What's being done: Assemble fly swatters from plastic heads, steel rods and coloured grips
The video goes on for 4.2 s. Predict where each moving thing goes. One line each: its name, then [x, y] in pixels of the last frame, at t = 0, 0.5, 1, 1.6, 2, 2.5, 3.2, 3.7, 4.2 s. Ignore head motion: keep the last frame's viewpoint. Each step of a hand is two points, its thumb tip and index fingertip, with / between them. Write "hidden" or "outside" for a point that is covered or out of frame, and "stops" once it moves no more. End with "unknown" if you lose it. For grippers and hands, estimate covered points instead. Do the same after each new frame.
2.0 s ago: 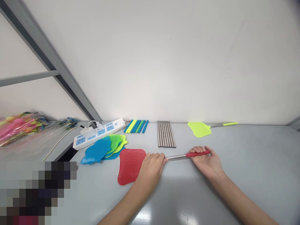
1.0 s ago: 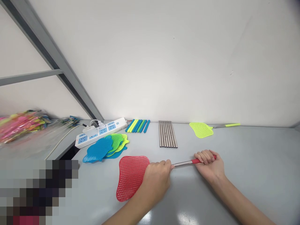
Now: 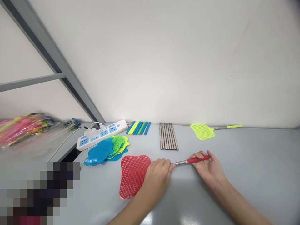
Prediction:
red fly swatter: [170, 165] [174, 158] [179, 152] [180, 154] [182, 158] [181, 159] [184, 162] [182, 156] [182, 156]
left hand: [172, 166]/[171, 171] [170, 164]/[173, 158] [161, 153]/[156, 139] [156, 147]/[151, 140] [159, 150]/[155, 146] [159, 152]/[155, 148] [162, 155]/[157, 151] [158, 149]/[154, 142] [159, 150]/[154, 143]
right hand: [205, 152]/[207, 155] [214, 149]/[217, 153] [221, 148]/[225, 151] [221, 148]/[226, 152] [225, 151]/[229, 157] [229, 152]/[231, 159] [226, 153]/[226, 160] [219, 150]/[221, 152] [219, 152]/[223, 157]

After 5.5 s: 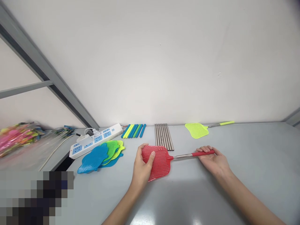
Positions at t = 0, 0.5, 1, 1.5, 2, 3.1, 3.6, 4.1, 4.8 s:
left hand: [153, 152]/[149, 145] [157, 156]/[153, 152] [156, 155]/[151, 149] [153, 153]/[149, 146] stops
right hand: [209, 150]/[214, 152] [218, 149]/[222, 156] [214, 150]/[218, 156] [213, 149]/[217, 152] [216, 151]/[220, 156] [216, 150]/[219, 155] [214, 146]/[218, 152] [192, 145]/[193, 150] [182, 152]/[181, 156]

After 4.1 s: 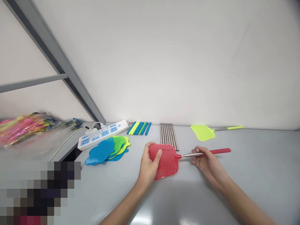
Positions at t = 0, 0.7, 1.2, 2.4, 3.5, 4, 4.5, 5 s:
red fly swatter: [185, 156] [185, 156] [196, 147] hidden [218, 133] stops
steel rod: [176, 137] [176, 137] [176, 137] [176, 137] [176, 137] [180, 137] [182, 138] [186, 136]
left hand: [160, 150]/[156, 144] [160, 150]/[156, 145] [167, 156]/[164, 146] [171, 163]/[174, 159] [172, 164]/[175, 161] [172, 165]/[173, 153] [171, 165]/[171, 152] [170, 164]/[171, 152]
right hand: [200, 147]/[200, 152] [189, 152]/[187, 157] [200, 145]/[198, 145] unknown

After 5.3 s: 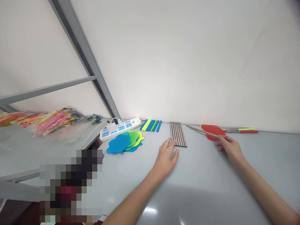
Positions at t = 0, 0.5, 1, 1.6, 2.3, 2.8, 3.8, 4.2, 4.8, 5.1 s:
steel rod: [204, 132] [213, 138] [207, 141] [207, 142] [208, 142] [204, 146] stops
blue swatter head: [120, 142] [120, 142] [120, 142] [127, 138] [161, 134] [171, 169] [174, 169] [173, 167] [175, 164] [176, 164]
left hand: [178, 152]/[179, 142] [151, 137]/[143, 133] [143, 134]/[136, 131] [134, 144]/[135, 134] [164, 141]/[168, 135] [192, 178]/[194, 162] [182, 171]/[177, 156] [182, 167]/[177, 153] [183, 163]/[179, 150] [183, 164]/[179, 148]
right hand: [216, 138]/[216, 140] [231, 144]/[231, 140] [224, 144]/[226, 144] [224, 144]/[224, 143] [223, 144]/[224, 143] [220, 142]/[219, 142] [222, 141]/[220, 142] stops

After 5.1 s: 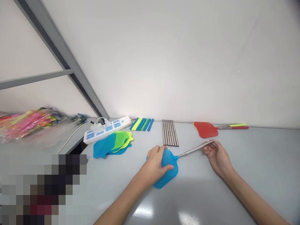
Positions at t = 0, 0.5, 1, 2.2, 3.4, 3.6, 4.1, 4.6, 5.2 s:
steel rod: [196, 148] [196, 150] [193, 152] [192, 151] [196, 148] [197, 149] [195, 145] [189, 144] [179, 155]
blue swatter head: [165, 168] [165, 170] [162, 175] [162, 169] [163, 156] [164, 157] [162, 152] [153, 143] [136, 159]
left hand: [173, 167]/[169, 150] [169, 157]/[171, 153] [166, 152]/[166, 158] [164, 148]/[162, 147] [169, 150]/[167, 146] [169, 150]/[168, 146] [163, 145]/[166, 143] [174, 153]/[177, 149] [163, 147]/[169, 158]
right hand: [213, 140]/[211, 142] [213, 140]/[211, 142] [210, 141]/[209, 143] [210, 142]/[208, 144] [211, 138]/[215, 147] [211, 138]/[216, 148] [211, 136]/[217, 145] [204, 140]/[210, 146] [191, 146]/[198, 154]

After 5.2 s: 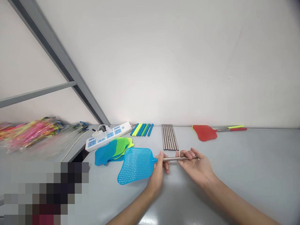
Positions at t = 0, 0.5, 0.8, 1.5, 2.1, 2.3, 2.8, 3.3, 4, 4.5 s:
steel rod: [178, 159] [174, 162] [172, 157] [172, 162] [172, 161] [173, 164] [172, 163] [167, 158] [158, 154] [159, 154]
blue swatter head: [137, 165] [130, 177] [122, 170] [130, 184] [133, 179] [133, 180] [130, 180] [116, 192] [101, 192] [104, 189]
blue handle grip: [150, 129] [150, 129] [150, 129] [150, 129] [150, 129] [150, 129] [150, 129] [150, 129] [150, 131] [151, 136]
left hand: [162, 152]/[169, 163] [170, 155]/[173, 169] [163, 151]/[166, 164] [171, 155]/[177, 171] [158, 152]/[172, 161] [163, 155]/[176, 162] [162, 154]/[177, 155] [153, 155]/[170, 160] [138, 154]/[156, 164] [141, 153]/[156, 161]
right hand: [190, 150]/[197, 158] [187, 149]/[192, 156] [190, 148]/[193, 150] [187, 148]/[187, 144] [189, 147]/[191, 144] [189, 151]/[193, 149] [189, 150]/[193, 147] [185, 140]/[181, 136] [149, 129]/[148, 133] [149, 136]/[150, 140]

